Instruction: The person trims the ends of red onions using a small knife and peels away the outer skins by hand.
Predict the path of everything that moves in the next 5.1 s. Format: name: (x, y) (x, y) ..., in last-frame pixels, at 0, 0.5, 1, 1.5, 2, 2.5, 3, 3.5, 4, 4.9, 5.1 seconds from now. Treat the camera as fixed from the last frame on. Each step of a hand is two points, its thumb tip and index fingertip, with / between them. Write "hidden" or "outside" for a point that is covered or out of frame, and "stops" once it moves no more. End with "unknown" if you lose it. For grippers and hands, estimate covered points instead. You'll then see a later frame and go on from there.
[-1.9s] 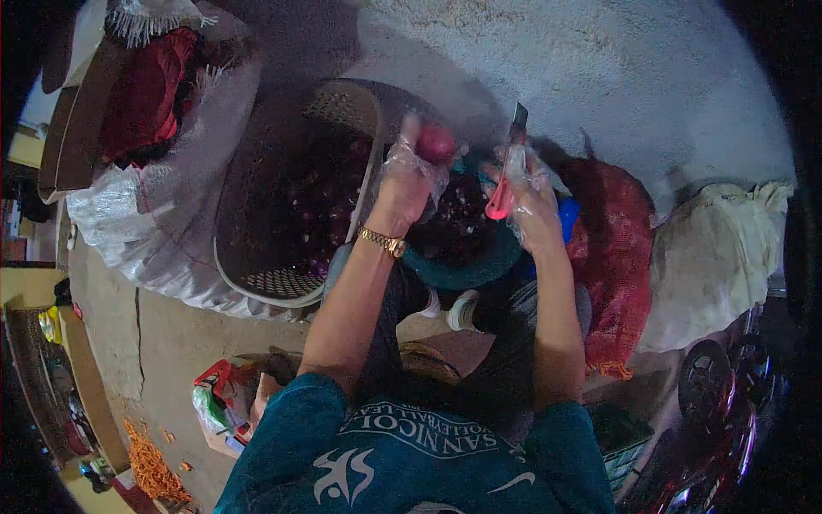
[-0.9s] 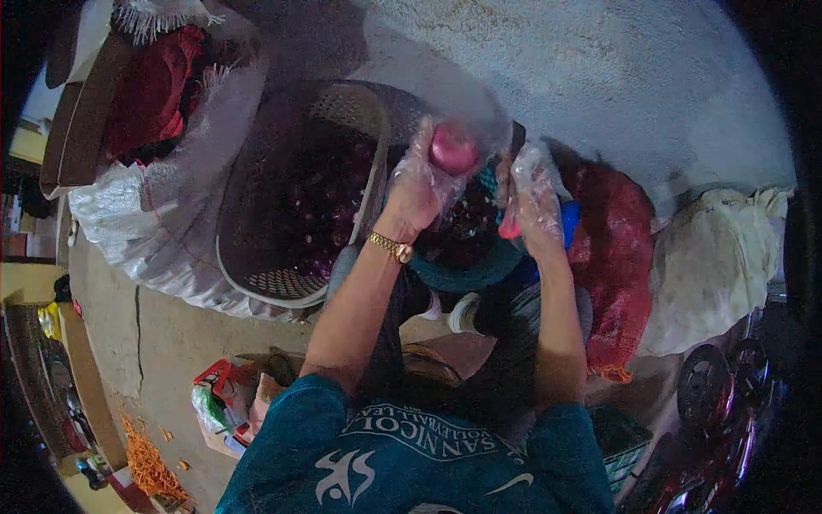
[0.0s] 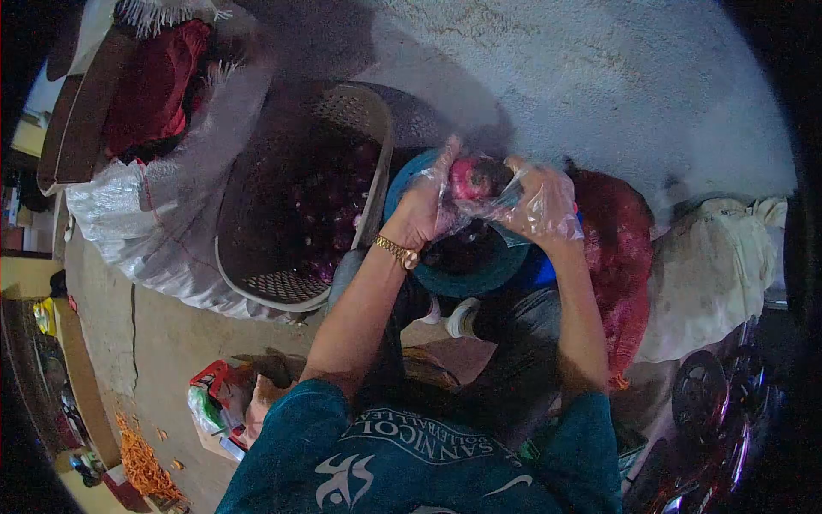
red onion: (473, 180) (474, 189) (484, 201) (483, 201) (481, 201) (454, 187) (466, 190) (461, 190) (449, 183) (459, 176) (458, 180)
utility knife with pink-red handle: (524, 188) (526, 192) (530, 205) (529, 211) (533, 213) (499, 211) (513, 211) (508, 207) (489, 215) (499, 202) (501, 206)
left hand: (455, 138)/(484, 160) (456, 143)/(491, 170) (472, 165)/(494, 181) (469, 169)/(492, 184) (469, 172)/(489, 183) (431, 164)/(450, 166) (456, 159)/(483, 167) (429, 156)/(466, 158) (421, 161)/(455, 158) (424, 147)/(452, 152) (443, 155)/(468, 158)
right hand: (494, 203)/(511, 162) (496, 206)/(510, 173) (502, 218)/(515, 189) (500, 222)/(515, 200) (491, 224)/(520, 197) (453, 212)/(487, 199) (469, 216)/(495, 194) (464, 197)/(489, 191) (437, 211)/(473, 197) (459, 188)/(476, 195) (462, 199)/(483, 189)

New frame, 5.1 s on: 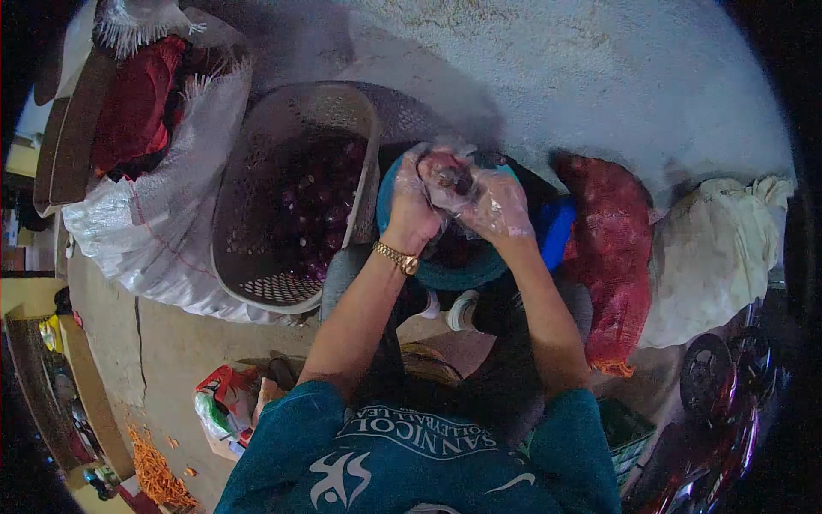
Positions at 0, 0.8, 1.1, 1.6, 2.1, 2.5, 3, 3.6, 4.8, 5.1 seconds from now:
red onion: (442, 173) (432, 163) (437, 162) (425, 157) (420, 158) (428, 162) (428, 158) (446, 170) (438, 167) (425, 168)
utility knife with pink-red handle: (488, 197) hidden hidden hidden hidden (524, 182) (522, 183) (503, 180) (489, 189) (471, 197)
left hand: (426, 148)/(451, 150) (398, 142)/(431, 141) (415, 140)/(439, 136) (392, 140)/(416, 139) (389, 135)/(426, 140) (390, 132)/(437, 132) (397, 134)/(435, 130) (418, 133)/(460, 148) (421, 142)/(447, 144) (396, 148)/(419, 145)
right hand: (448, 192)/(469, 180) (430, 184)/(458, 188) (448, 183)/(463, 183) (443, 186)/(450, 184) (444, 175)/(462, 190) (494, 171)/(503, 154) (482, 195)/(504, 159) (464, 197)/(482, 153) (450, 190)/(475, 175) (428, 194)/(456, 183)

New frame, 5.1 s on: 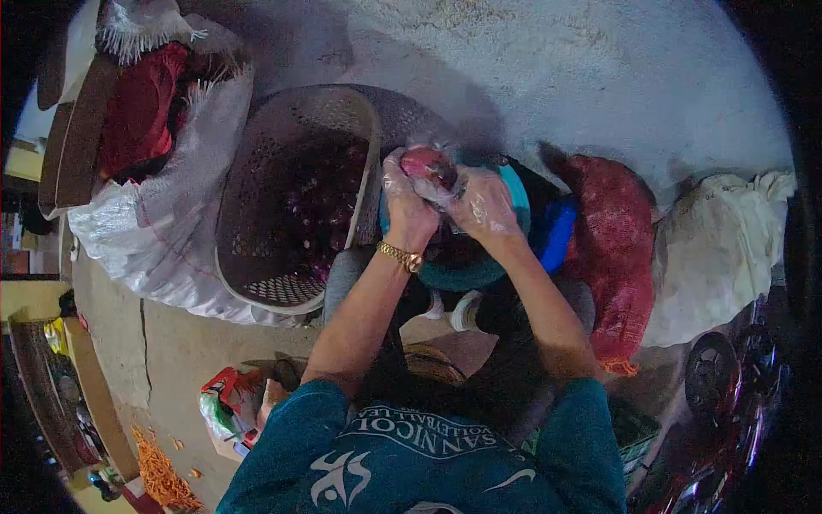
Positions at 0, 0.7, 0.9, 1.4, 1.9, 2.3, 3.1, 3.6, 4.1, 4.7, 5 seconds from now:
red onion: (425, 168) (419, 162) (417, 162) (430, 160) (461, 159) (462, 159) (447, 150) (456, 164) (454, 164) (441, 144) (431, 132)
utility knife with pink-red handle: (471, 197) (464, 200) (470, 199) (485, 199) (502, 198) (505, 197) (532, 183) (531, 181) (529, 181) (521, 171) (509, 159)
left hand: (397, 150)/(420, 146) (390, 145)/(416, 138) (385, 143)/(415, 137) (408, 141)/(419, 141) (479, 185)/(452, 135) (483, 190)/(458, 136) (468, 181)/(446, 122) (475, 203)/(462, 136) (475, 200)/(461, 136) (463, 176)/(443, 120) (440, 158)/(428, 107)
right hand: (429, 194)/(457, 184) (422, 199)/(453, 192) (439, 166)/(453, 185) (480, 157)/(511, 162) (503, 138)/(488, 164) (495, 153)/(494, 161) (479, 201)/(513, 163) (488, 196)/(509, 158) (492, 198)/(510, 160) (486, 181)/(509, 146) (467, 163)/(502, 138)

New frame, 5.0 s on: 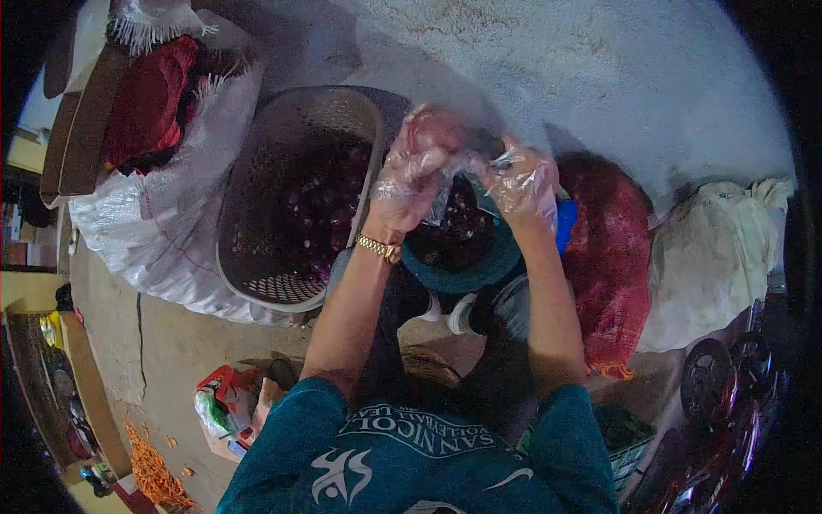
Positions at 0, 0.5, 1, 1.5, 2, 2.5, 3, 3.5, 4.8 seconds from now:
red onion: (435, 134) (417, 118) (406, 116) (428, 133) (440, 140) (440, 144) (438, 145) (435, 143) (409, 116)
utility knife with pink-red handle: (510, 162) (497, 158) (499, 162) (512, 157) (519, 160) (516, 163) (515, 164) (515, 164) (496, 153)
left hand: (444, 158)/(433, 109) (396, 138)/(409, 122) (372, 128)/(403, 110) (448, 145)/(422, 107) (464, 168)/(438, 112) (463, 175)/(441, 118) (464, 175)/(440, 120) (460, 172)/(435, 119) (377, 129)/(406, 118)
right hand: (469, 165)/(503, 141) (450, 157)/(480, 144) (447, 160)/(482, 144) (465, 169)/(495, 137) (476, 169)/(502, 134) (467, 174)/(494, 142) (468, 175)/(491, 142) (466, 173)/(491, 141) (435, 153)/(466, 134)

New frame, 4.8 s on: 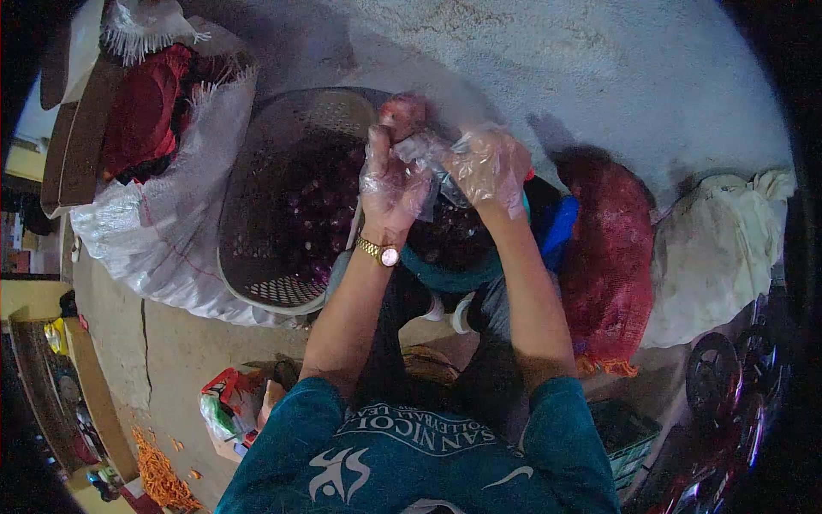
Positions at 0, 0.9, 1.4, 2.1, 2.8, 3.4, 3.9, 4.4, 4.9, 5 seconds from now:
red onion: (402, 117) (415, 140) (406, 147) (410, 150) (426, 156) (430, 156) (420, 153) (431, 156) (437, 159) (437, 159)
utility knife with pink-red handle: (492, 152) (507, 158) (523, 157) (504, 147) (490, 166) (485, 183) (490, 186) (495, 177) stops
left hand: (370, 131)/(399, 118) (371, 125)/(412, 117) (365, 126)/(402, 124) (409, 137)/(417, 134) (396, 122)/(426, 127) (397, 119)/(431, 130) (387, 124)/(418, 130) (398, 119)/(433, 130) (406, 122)/(440, 137) (405, 122)/(440, 136)
right hand: (431, 153)/(462, 133) (457, 166)/(490, 131) (540, 127)/(513, 128) (509, 143)/(493, 147) (502, 145)/(484, 148) (486, 154)/(481, 156) (485, 155)/(471, 162) (446, 185)/(479, 166) stops

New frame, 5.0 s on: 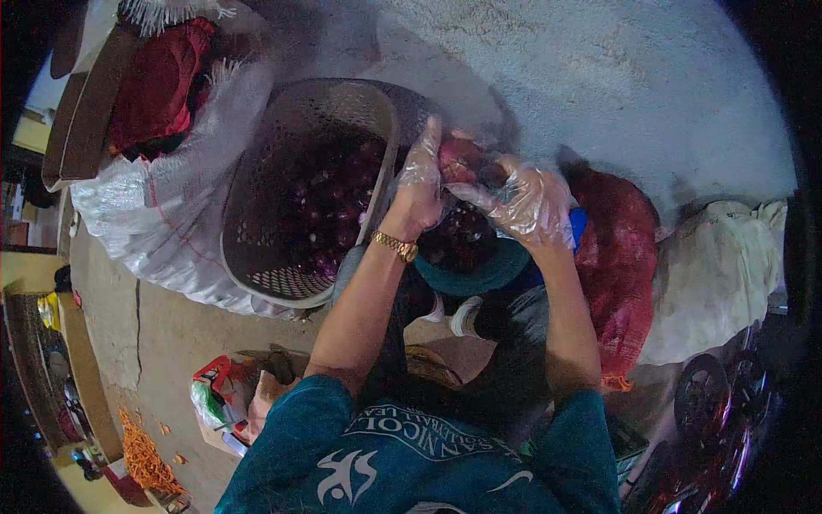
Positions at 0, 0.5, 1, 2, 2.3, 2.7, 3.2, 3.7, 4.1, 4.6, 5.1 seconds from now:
red onion: (461, 162) (461, 165) (460, 166) (425, 150) (428, 153) (434, 153) (412, 152) (420, 152) (422, 154) (449, 159) (455, 162)
utility knife with pink-red handle: (516, 186) (515, 185) (520, 192) (523, 203) hidden hidden hidden hidden (522, 199) (512, 178) (508, 178)
left hand: (432, 122)/(466, 139) (436, 123)/(467, 143) (430, 124)/(464, 142) (395, 132)/(426, 128) (403, 133)/(433, 129) (408, 131)/(439, 132) (388, 139)/(409, 129) (396, 134)/(419, 127) (398, 133)/(419, 127) (434, 130)/(454, 134) (438, 136)/(457, 138)
right hand: (468, 194)/(503, 169) (472, 184)/(503, 172) (476, 197)/(500, 186) (481, 209)/(513, 206) (504, 191)/(515, 178) (478, 184)/(480, 181) (484, 193)/(503, 199) (491, 190)/(517, 200) (485, 203)/(516, 198) (478, 195)/(501, 160) (468, 187)/(497, 160)

